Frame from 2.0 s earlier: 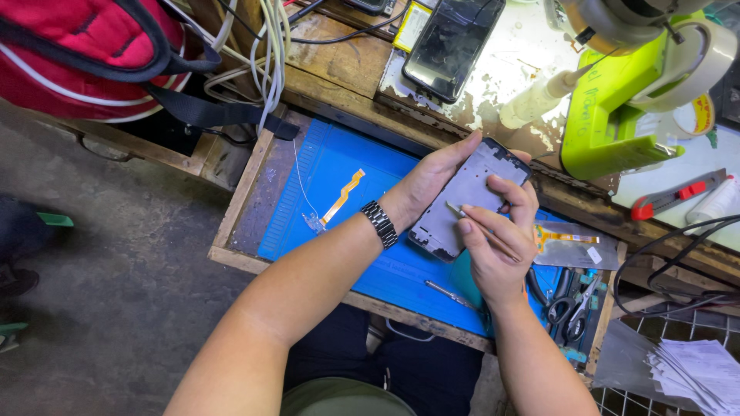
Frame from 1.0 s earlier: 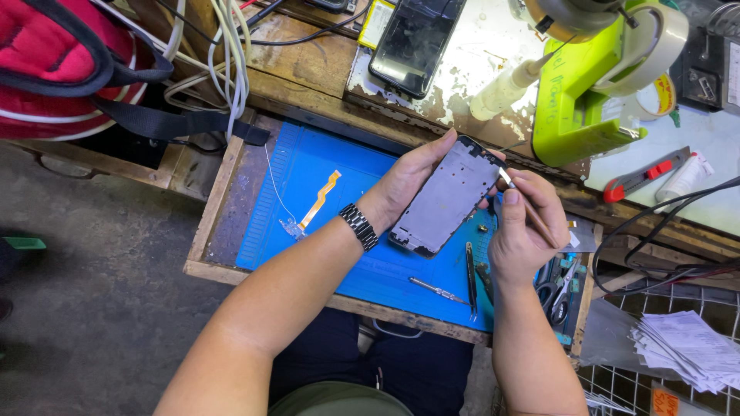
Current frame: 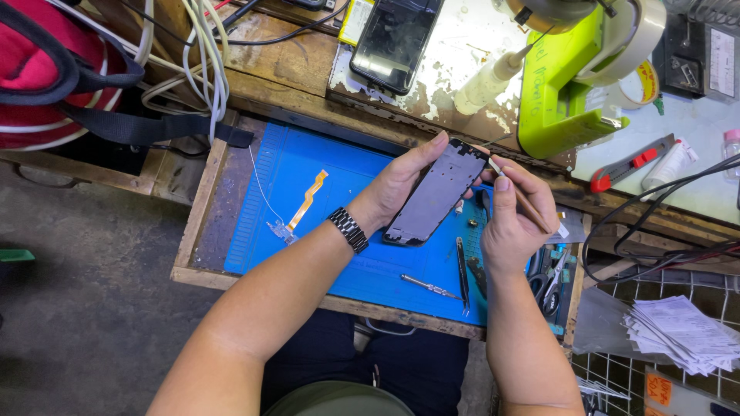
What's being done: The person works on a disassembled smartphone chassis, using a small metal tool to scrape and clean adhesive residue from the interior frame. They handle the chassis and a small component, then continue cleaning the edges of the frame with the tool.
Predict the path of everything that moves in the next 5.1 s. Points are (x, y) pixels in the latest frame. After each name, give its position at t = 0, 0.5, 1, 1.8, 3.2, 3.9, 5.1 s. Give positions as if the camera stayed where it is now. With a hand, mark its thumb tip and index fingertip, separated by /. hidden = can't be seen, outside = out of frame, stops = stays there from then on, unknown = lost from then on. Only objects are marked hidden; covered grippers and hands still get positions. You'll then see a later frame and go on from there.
smartphone chassis with grey plate: (437, 193) (439, 195) (440, 197) (443, 207) (428, 187) (392, 153) (402, 151)
small metal scraper knife: (520, 196) (520, 198) (519, 198) (522, 201) (477, 205) (436, 219) (454, 217)
left hand: (439, 134)/(482, 154) (445, 140)/(484, 160) (449, 143)/(485, 159) (459, 162)/(489, 163) (433, 146)/(464, 137) (364, 100)/(410, 86) (370, 101)/(421, 84)
right hand: (504, 178)/(506, 170) (504, 181)/(507, 170) (502, 181)/(506, 171) (504, 180)/(505, 172) (458, 185)/(461, 185) (417, 206)/(419, 204) (431, 198)/(434, 198)

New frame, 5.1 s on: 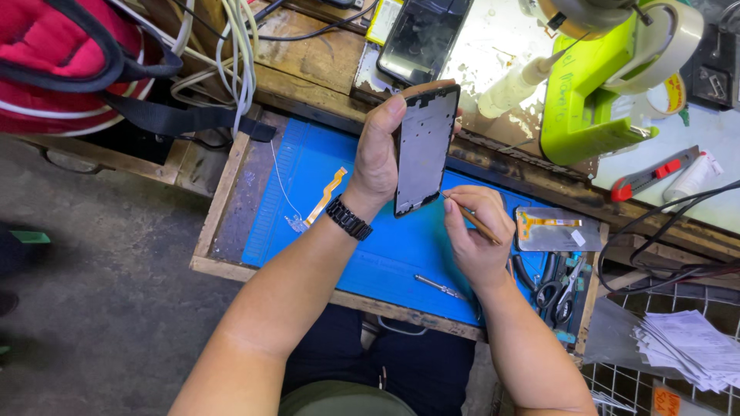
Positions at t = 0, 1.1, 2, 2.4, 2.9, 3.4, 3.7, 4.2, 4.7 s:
smartphone chassis with grey plate: (424, 150) (421, 148) (436, 132) (445, 139) (454, 145) (450, 142) (446, 138) (439, 135) (445, 139)
small metal scraper knife: (472, 218) (484, 220) (472, 218) (460, 234) (442, 240) (435, 238) (433, 234) stops
left hand: (396, 99)/(447, 85) (380, 85)/(443, 82) (391, 85)/(466, 94) (406, 90)/(478, 108) (424, 96)/(490, 117) (416, 96)/(480, 112) (409, 95)/(474, 106) (395, 91)/(467, 102) (403, 96)/(475, 110)
right hand: (449, 199)/(452, 199) (451, 209)/(453, 206) (449, 211)/(455, 197) (447, 232)/(442, 214) (431, 238)/(427, 223) (424, 235)/(423, 220) (421, 234)/(421, 219) (422, 230)/(421, 216) (426, 228)/(424, 214)

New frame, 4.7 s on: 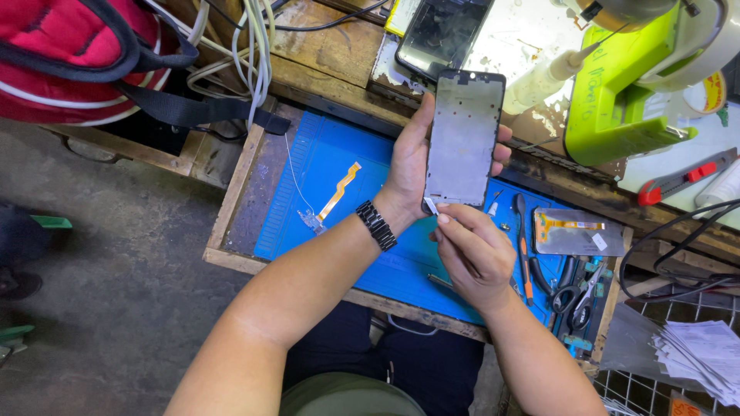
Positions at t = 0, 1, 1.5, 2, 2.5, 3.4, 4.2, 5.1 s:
smartphone chassis with grey plate: (464, 139) (462, 144) (461, 142) (473, 149) (477, 152) (478, 148) (470, 144) (474, 155)
small metal scraper knife: (450, 232) (456, 237) (455, 240) (471, 241) (475, 239) (481, 230) (509, 212) (484, 224)
left hand: (423, 93)/(497, 110) (424, 99)/(491, 113) (427, 97)/(489, 110) (447, 115)/(496, 128) (458, 126)/(498, 137) (458, 132)/(498, 135) (439, 114)/(494, 128) (449, 121)/(498, 135)
right hand: (441, 229)/(439, 215) (442, 231)/(441, 216) (441, 234)/(437, 222) (449, 233)/(444, 226) (453, 231)/(448, 226) (460, 220)/(458, 215) (496, 197)/(492, 205) (468, 214)/(468, 222)

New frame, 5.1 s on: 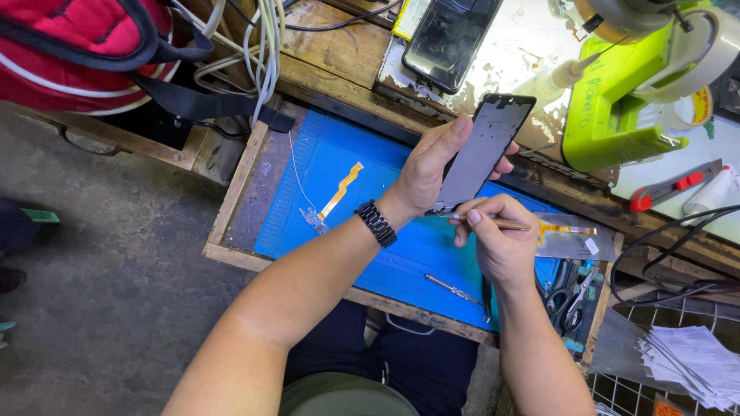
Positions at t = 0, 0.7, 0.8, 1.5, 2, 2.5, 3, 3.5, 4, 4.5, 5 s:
smartphone chassis with grey plate: (482, 153) (478, 151) (477, 150) (472, 144) (475, 146) (481, 154) (499, 178) (499, 198) (496, 206) (496, 216) (492, 216)
small metal scraper knife: (488, 222) (480, 224) (480, 224) (476, 227) (477, 227) (503, 221) (554, 208) (579, 212) (555, 205) (557, 199) (552, 198)
left hand: (459, 118)/(506, 134) (449, 110)/(501, 127) (448, 110)/(501, 125) (438, 102)/(500, 116) (441, 103)/(501, 121) (451, 110)/(509, 126) (486, 129)/(531, 176) (489, 140)/(540, 177) (490, 148)/(535, 174) (495, 164)/(533, 189) (493, 165)/(529, 193)
right hand: (473, 212)/(473, 220) (469, 216)/(465, 222) (469, 217)/(466, 223) (465, 224)/(462, 221) (466, 224)/(465, 218) (498, 218)/(497, 203) (539, 201)/(552, 187) (564, 195)/(572, 184) (542, 197)/(548, 186) (539, 192)/(548, 177) (534, 192)/(542, 179)

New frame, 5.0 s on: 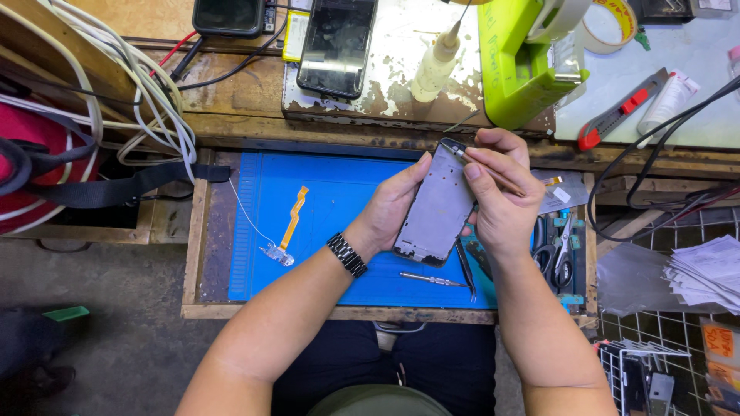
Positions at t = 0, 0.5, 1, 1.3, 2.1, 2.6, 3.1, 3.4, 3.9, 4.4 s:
smartphone chassis with grey plate: (439, 202) (436, 193) (414, 171) (409, 167) (408, 164) (408, 161) (411, 163) (412, 163) (404, 162) (404, 162)
small metal scraper knife: (484, 169) (462, 180) (427, 209) (424, 216) (423, 219) (422, 219) (441, 213) (455, 203) (478, 179) (481, 178)
left hand: (422, 154)/(469, 168) (413, 146)/(453, 154) (375, 124)/(441, 133) (370, 121)/(434, 131) (368, 117)/(431, 131) (370, 118)/(430, 134) (377, 123)/(432, 135) (376, 122)/(432, 134) (365, 120)/(424, 126) (375, 123)/(422, 126)
right hand: (466, 169)/(469, 153) (444, 180)/(446, 164) (411, 212)/(408, 195) (404, 224)/(399, 209) (408, 227)/(402, 213) (406, 231)/(402, 219) (418, 224)/(414, 217) (438, 211)/(433, 199) (462, 177)/(461, 161) (465, 172)/(465, 156)

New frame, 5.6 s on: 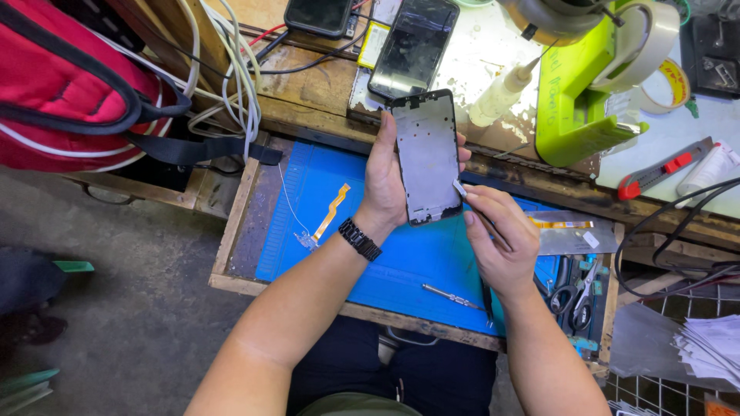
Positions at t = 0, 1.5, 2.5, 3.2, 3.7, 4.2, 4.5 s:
smartphone chassis with grey plate: (427, 157) (440, 146) (432, 173) stops
small metal scraper knife: (483, 216) (510, 197) (514, 197) (530, 195) (526, 196) stops
left hand: (381, 115)/(447, 123) (443, 143)/(450, 137) (425, 161)/(431, 150) (418, 164)/(431, 157) stops
right hand: (465, 213)/(470, 196) (493, 192)/(495, 176) (496, 190)/(497, 176) (512, 187)/(508, 174) (507, 188)/(505, 175) stops

